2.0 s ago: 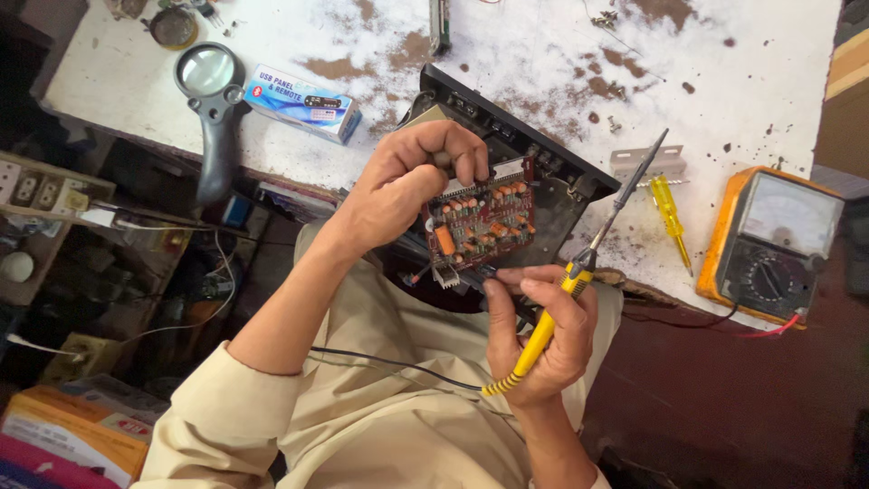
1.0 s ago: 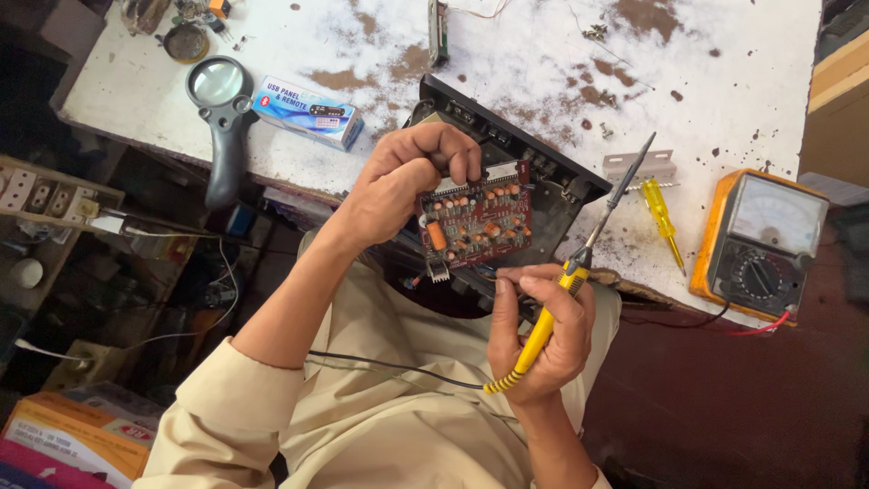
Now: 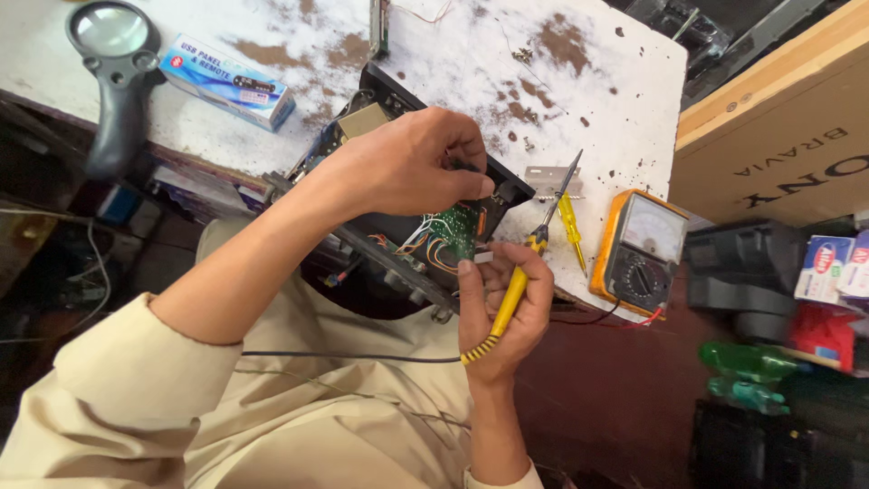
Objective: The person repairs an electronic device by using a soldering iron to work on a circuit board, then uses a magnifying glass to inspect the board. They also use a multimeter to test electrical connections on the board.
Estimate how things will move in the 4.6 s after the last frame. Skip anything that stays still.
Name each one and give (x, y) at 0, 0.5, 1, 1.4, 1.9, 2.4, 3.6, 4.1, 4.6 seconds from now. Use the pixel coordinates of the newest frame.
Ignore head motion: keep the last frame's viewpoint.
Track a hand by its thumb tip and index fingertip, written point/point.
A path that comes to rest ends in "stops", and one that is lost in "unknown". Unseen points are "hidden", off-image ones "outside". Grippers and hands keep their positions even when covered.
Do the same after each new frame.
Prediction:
yellow soldering iron: (528, 255) (532, 253) (532, 263) (490, 269) (470, 273) (479, 275) (510, 266) stops
circuit board: (454, 228) (470, 221) (469, 227) (429, 220) (423, 216) (426, 212) (441, 219) stops
black magnifying glass: (119, 75) (119, 75) (119, 75) (119, 75) (119, 75) (119, 75) (405, 324) stops
left hand: (490, 189)/(474, 174) (517, 187)/(496, 167) (517, 190)/(490, 174) (430, 180)/(432, 172) (423, 174)/(429, 168) (155, 102)/(54, 69) (386, 373)/(386, 307) stops
right hand: (467, 268)/(507, 248) (492, 257)/(513, 241) (486, 262)/(517, 247) (406, 278)/(463, 258) (395, 273)/(446, 274) (406, 272)/(456, 274) (443, 293)/(483, 279) (425, 293)/(479, 266) (428, 288)/(485, 267)

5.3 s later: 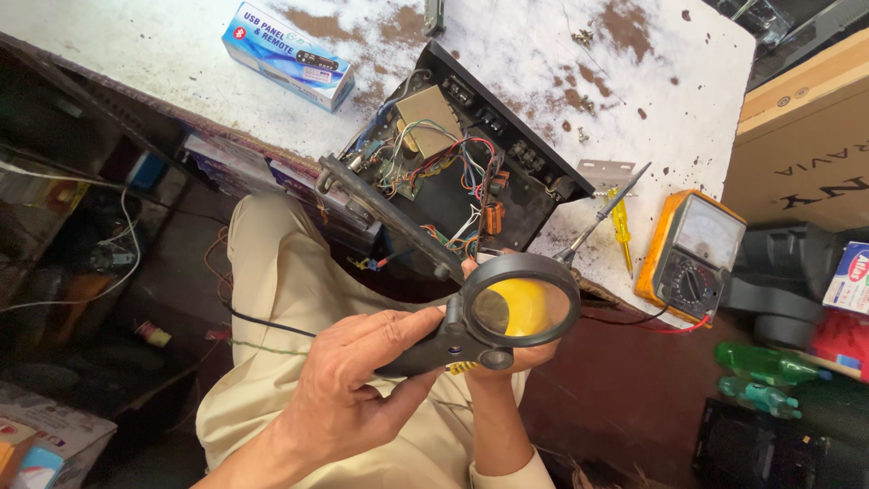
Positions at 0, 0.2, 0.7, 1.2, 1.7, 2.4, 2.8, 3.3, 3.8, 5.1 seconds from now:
yellow soldering iron: (562, 262) (562, 261) (562, 260) (563, 259) (606, 269) (611, 274) (601, 295) (564, 280) (564, 269) (609, 280)
circuit board: (492, 211) (490, 211) (491, 210) (492, 209) (519, 205) (526, 213) (525, 214) (496, 212) (483, 212) (524, 218)
black magnifying glass: (468, 334) (469, 333) (466, 332) (466, 329) (502, 314) (508, 313) (509, 315) (451, 316) (473, 321) (512, 315)
left hand: (435, 371)/(441, 307) (435, 373)/(441, 308) (434, 373)/(437, 308) (432, 372)/(437, 305) (466, 361)/(478, 294) (474, 370)/(490, 299) (472, 374)/(492, 301) (428, 374)/(426, 308) (440, 376)/(441, 311) (476, 373)/(491, 302)
right hand: (470, 280)/(534, 263) (466, 279)/(532, 264) (475, 291)/(528, 262) (471, 282)/(528, 261) (569, 281)/(598, 265) (604, 314)/(591, 268) (597, 308)/(605, 271) (493, 299)/(533, 291) (474, 298)/(512, 273) (536, 301)/(606, 287)

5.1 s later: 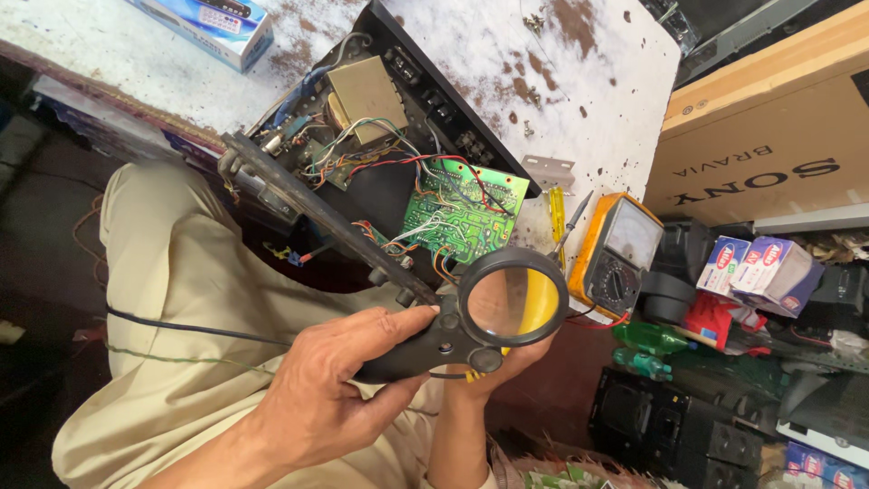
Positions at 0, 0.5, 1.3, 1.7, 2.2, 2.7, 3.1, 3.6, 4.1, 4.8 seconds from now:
right hand: (474, 299)/(541, 285) (481, 290)/(533, 274) (473, 296)/(533, 273) (483, 299)/(526, 273) (468, 284)/(511, 264) (474, 287)/(515, 266) (477, 304)/(522, 269) stops

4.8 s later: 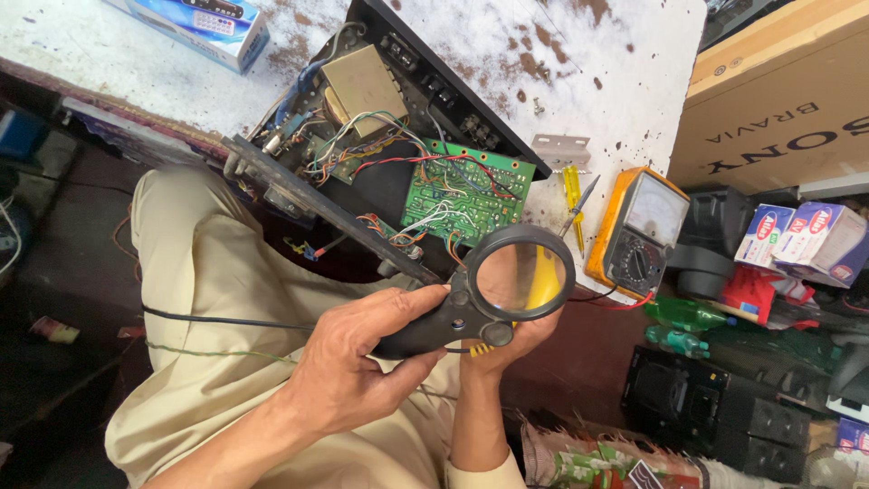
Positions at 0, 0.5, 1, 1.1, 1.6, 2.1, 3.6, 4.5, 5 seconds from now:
yellow soldering iron: (549, 261) (553, 266) (553, 267) (552, 267) (551, 269) (553, 269) (550, 269) (552, 296) (563, 294)
black magnifying glass: (465, 309) (465, 306) (465, 307) (466, 309) (471, 313) (468, 312) (466, 311) (449, 311) outside
right hand: (493, 282)/(542, 254) (490, 273)/(540, 251) (493, 273)/(541, 253) (496, 274)/(543, 254) (501, 281)/(541, 259) (520, 282)/(544, 258) (504, 275)/(540, 257) (521, 275)/(548, 270) (523, 287)/(548, 278)

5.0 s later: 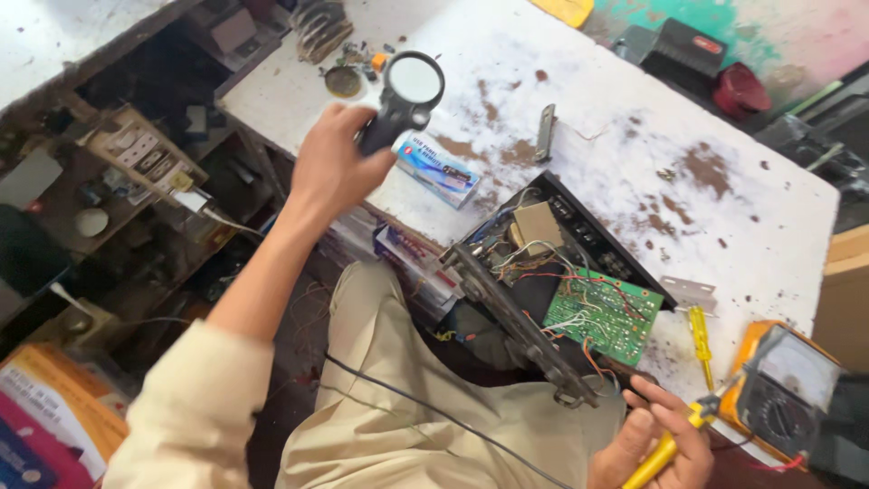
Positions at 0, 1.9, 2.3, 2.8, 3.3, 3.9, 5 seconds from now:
yellow soldering iron: (690, 424) hidden hidden (262, 87) stops
black magnifying glass: (399, 109) hidden hidden (447, 108) stops
green twisted power cord: (387, 412) (387, 412) (425, 437) (370, 407) (329, 349) (262, 254) hidden
left hand: (395, 146)/(377, 109) (252, 155)/(253, 149) (367, 342)/(375, 330) (452, 462)/(450, 454) (383, 376)/(394, 370) (280, 257)/(289, 254) (177, 167)/(190, 164)
right hand: (645, 413)/(672, 410) (674, 446)/(694, 449) outside (523, 477)/(525, 460) unknown

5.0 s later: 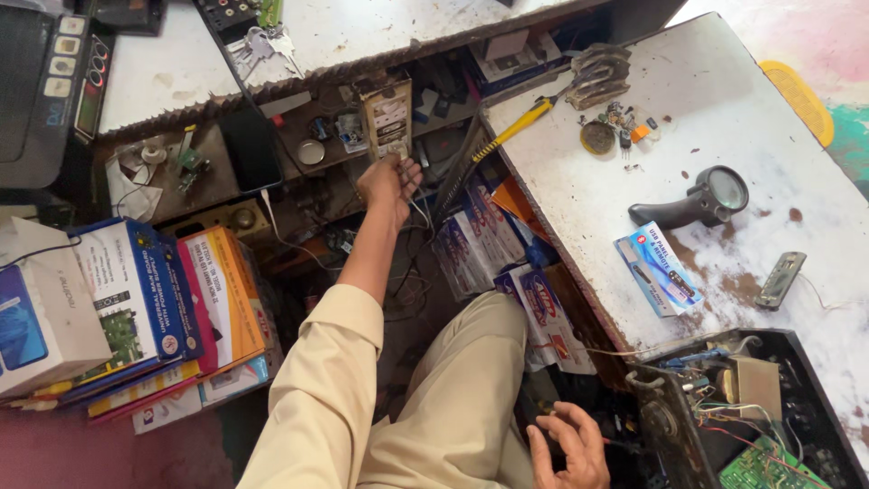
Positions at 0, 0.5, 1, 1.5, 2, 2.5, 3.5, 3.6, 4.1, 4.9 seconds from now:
left hand: (397, 137)/(405, 137) (397, 135)/(404, 132) (452, 266)/(450, 272) outside outside outside outside outside outside outside
right hand: (532, 431)/(542, 421) (522, 448)/(529, 438) outside outside outside outside outside outside outside outside

